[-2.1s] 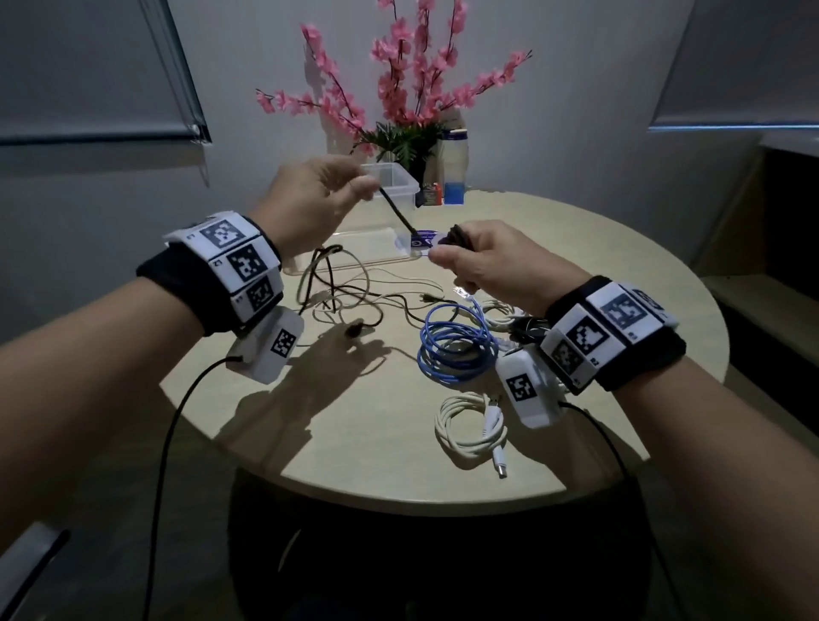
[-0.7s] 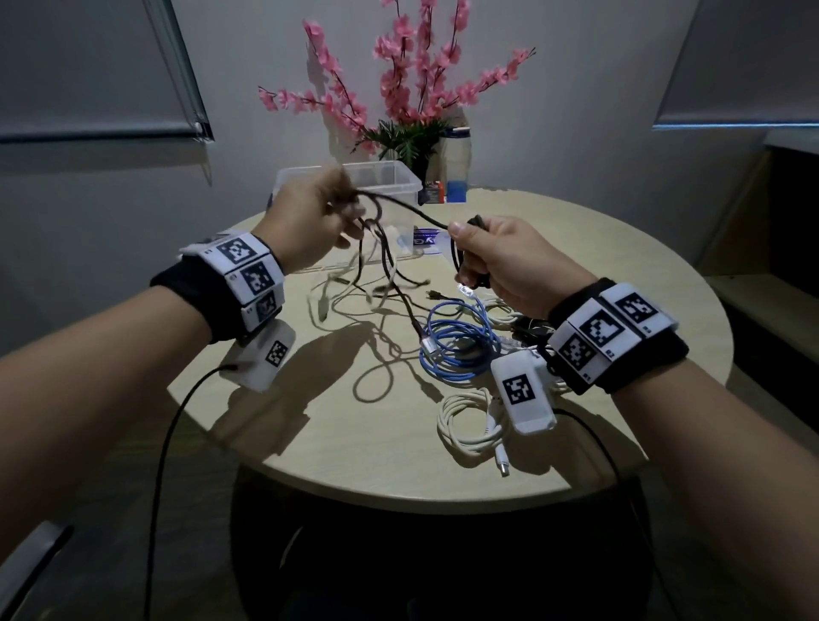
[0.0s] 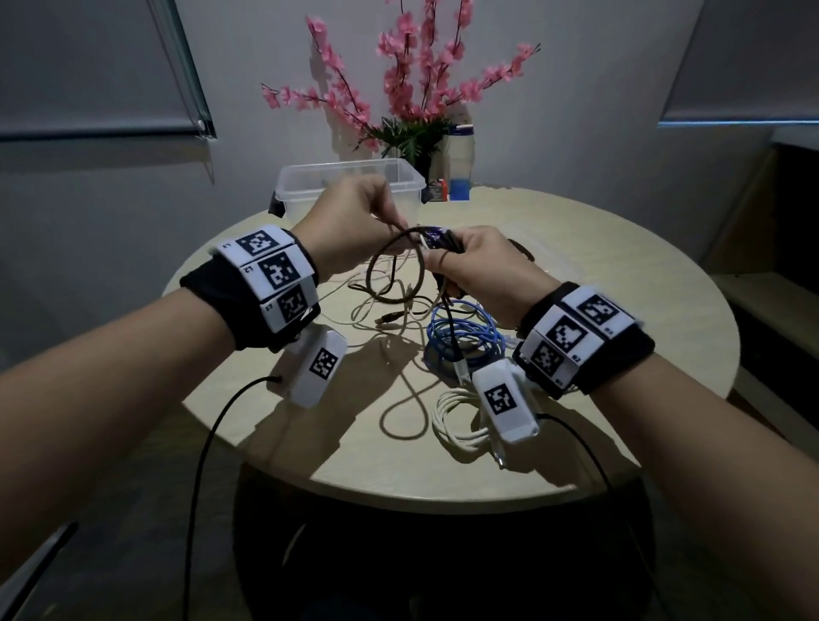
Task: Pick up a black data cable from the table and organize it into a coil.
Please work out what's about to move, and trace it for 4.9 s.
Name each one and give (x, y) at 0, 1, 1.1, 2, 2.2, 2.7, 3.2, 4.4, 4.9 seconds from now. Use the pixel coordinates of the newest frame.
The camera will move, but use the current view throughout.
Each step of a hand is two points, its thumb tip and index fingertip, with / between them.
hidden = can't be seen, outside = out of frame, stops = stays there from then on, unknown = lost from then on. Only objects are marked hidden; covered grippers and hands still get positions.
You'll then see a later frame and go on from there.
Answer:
black data cable: (422, 243) (427, 193) (427, 195) (457, 199) (470, 186) (475, 184) (450, 219) (431, 243) (450, 238)
left hand: (415, 238)/(396, 223) (332, 132)/(328, 126) (335, 137)/(334, 133) (396, 134)/(377, 135) (403, 118)/(385, 123) (409, 119)/(389, 122) (342, 124)/(339, 136) (413, 222)/(430, 189) (410, 209)/(415, 218)
right hand: (417, 256)/(421, 263) (444, 258)/(442, 268) (442, 255)/(444, 262) (418, 273)/(436, 277) (418, 268)/(449, 254) (446, 257)/(447, 264) (426, 242)/(431, 253) (447, 185)/(444, 226) (463, 184)/(466, 218)

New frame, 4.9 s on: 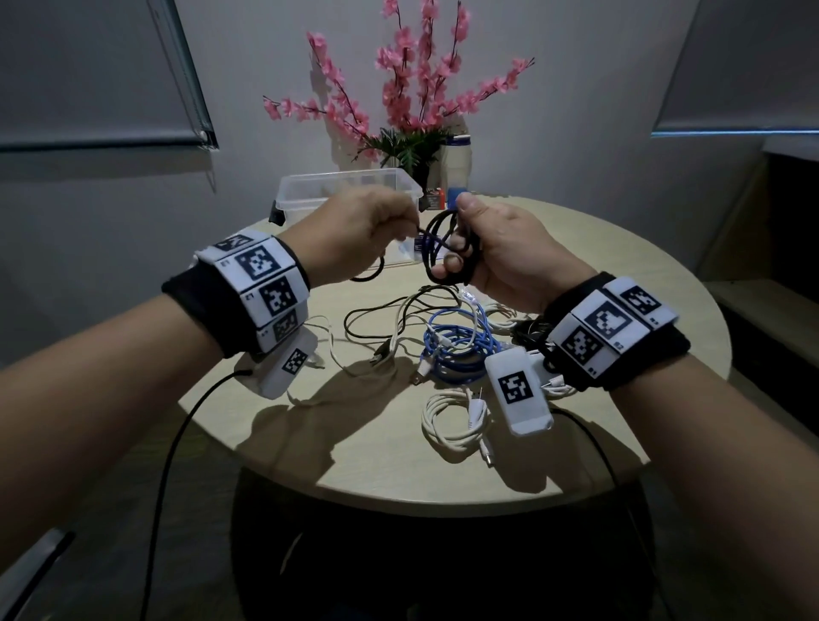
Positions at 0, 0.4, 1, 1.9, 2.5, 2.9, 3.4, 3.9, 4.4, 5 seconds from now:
black data cable: (445, 246) (457, 246) (470, 228) (426, 253) (490, 216) (454, 248) (447, 256) (457, 257) (459, 268) (468, 241)
left hand: (406, 218)/(411, 227) (396, 205)/(393, 234) (401, 313)/(391, 309) (402, 221)/(395, 215) (429, 322)/(422, 324) (414, 217)/(413, 234) (441, 230)/(445, 247) (442, 222)/(445, 251) (425, 237)/(427, 243) (468, 225)/(464, 233)
right hand: (457, 194)/(460, 227) (471, 175)/(466, 226) (489, 172)/(485, 201) (428, 215)/(444, 244) (507, 170)/(492, 184) (444, 223)/(441, 253) (453, 197)/(442, 213) (463, 231)/(453, 246) (462, 244)/(454, 261) (477, 218)/(469, 233)

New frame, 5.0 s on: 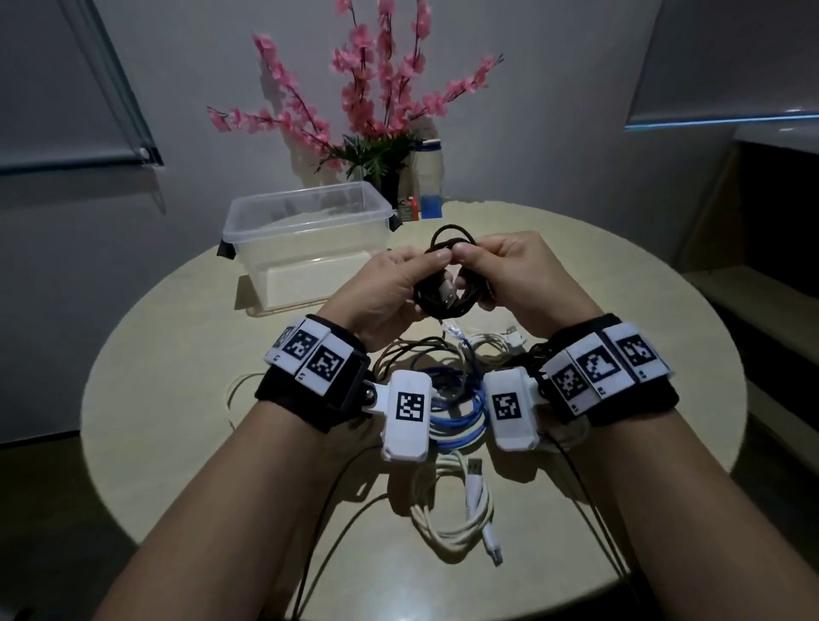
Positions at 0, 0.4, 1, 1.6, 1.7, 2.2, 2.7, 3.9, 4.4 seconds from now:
left hand: (447, 257)/(443, 268) (456, 265)/(460, 273) (444, 284)/(436, 292) (415, 260)/(418, 265) (409, 253)/(411, 261) (431, 256)/(450, 271) (427, 256)/(439, 278) (422, 269)/(422, 257) (430, 289)/(420, 280)
right hand: (457, 247)/(448, 265) (459, 244)/(439, 233) (457, 239)/(447, 251) (445, 255)/(421, 247) (445, 247)/(422, 240) (454, 235)/(435, 241) (453, 261)/(435, 236) (461, 255)/(449, 239) (466, 253)/(451, 235)

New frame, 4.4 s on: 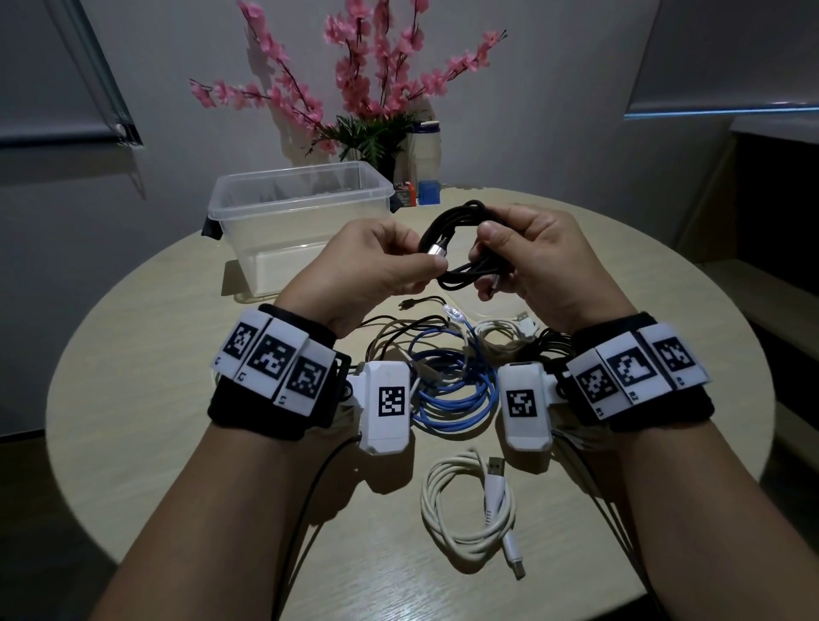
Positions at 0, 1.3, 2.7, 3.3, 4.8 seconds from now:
black data cable: (463, 245) (456, 240) (457, 246) (471, 242) (443, 259)
left hand: (442, 267)/(431, 257) (425, 244)/(431, 238) (428, 251)/(427, 242) (439, 218)/(443, 235) (429, 207)/(425, 252)
right hand: (482, 227)/(464, 208) (474, 230)/(458, 204) (476, 230)/(452, 200) (490, 218)/(470, 194) (496, 235)/(481, 211)

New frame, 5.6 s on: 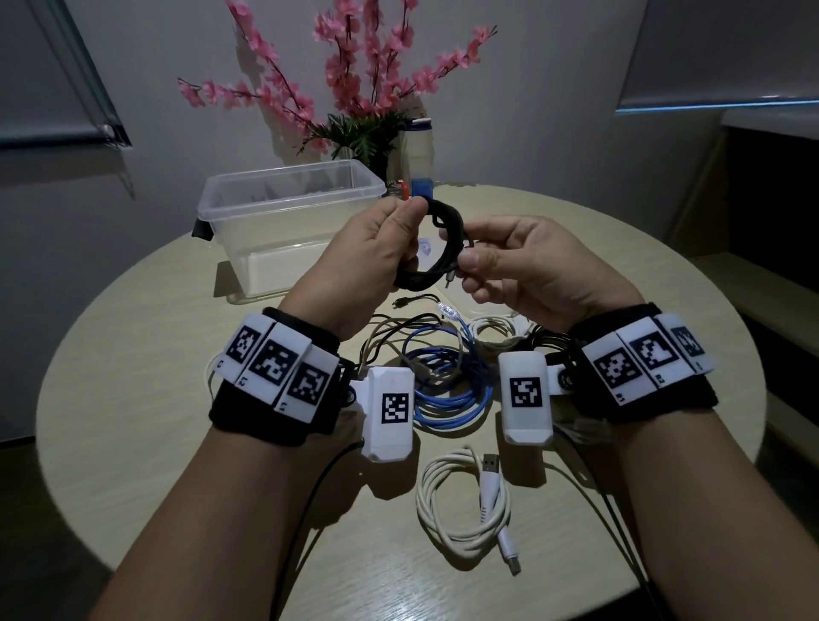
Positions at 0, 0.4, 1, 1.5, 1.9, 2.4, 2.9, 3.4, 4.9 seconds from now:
black data cable: (435, 246) (442, 238) (437, 258) (441, 251) (449, 255) (452, 274) (451, 278) (451, 290) (459, 302)
left hand: (419, 201)/(421, 236) (421, 194)/(433, 234) (424, 210)/(449, 230) (424, 216)/(418, 217) (424, 218)/(427, 220) (426, 224)/(422, 232) (401, 209)/(411, 195) (441, 257)/(441, 251) (450, 285)/(450, 282)
right hand: (461, 262)/(440, 235) (460, 257)/(450, 247) (460, 230)/(448, 205) (461, 244)/(446, 237) (460, 246)/(453, 243) (457, 255)/(443, 245) (452, 258)/(438, 255) (460, 242)/(451, 255) (452, 236)/(441, 239)

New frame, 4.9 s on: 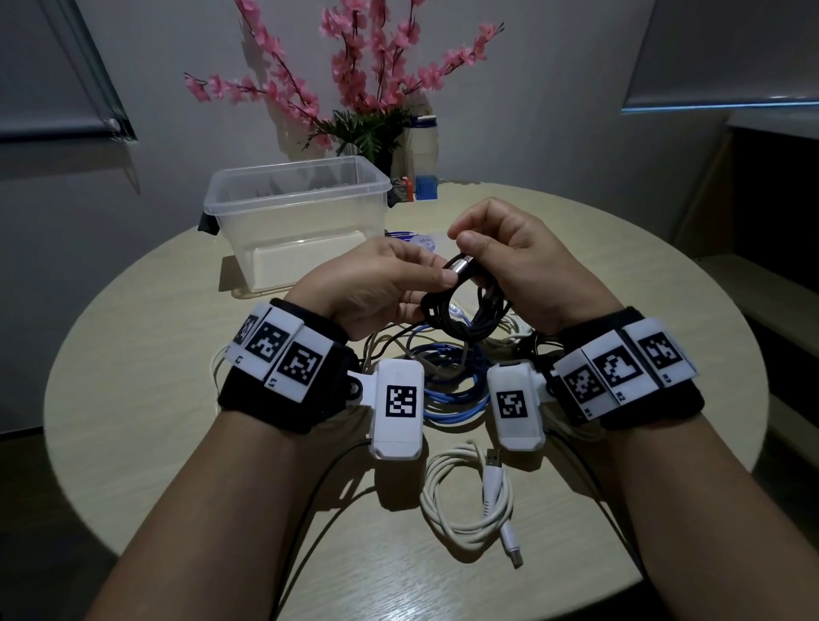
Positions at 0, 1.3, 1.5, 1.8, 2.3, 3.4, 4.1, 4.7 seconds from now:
black data cable: (465, 298) (441, 269) (443, 270) (446, 274) (453, 246) (446, 265) (444, 264) (454, 239)
left hand: (455, 282)/(455, 278) (423, 247)/(425, 250) (430, 249)/(428, 253) (432, 261)/(430, 259) (425, 213)/(447, 237) (427, 253)/(460, 230) (426, 235)/(455, 221) (436, 247)/(425, 228)
right hand: (458, 233)/(447, 236) (456, 247)/(437, 244) (455, 254)/(444, 251) (457, 253)/(444, 252) (470, 236)/(469, 230) (459, 245)/(433, 240) (460, 250)/(452, 225) (472, 245)/(471, 231)

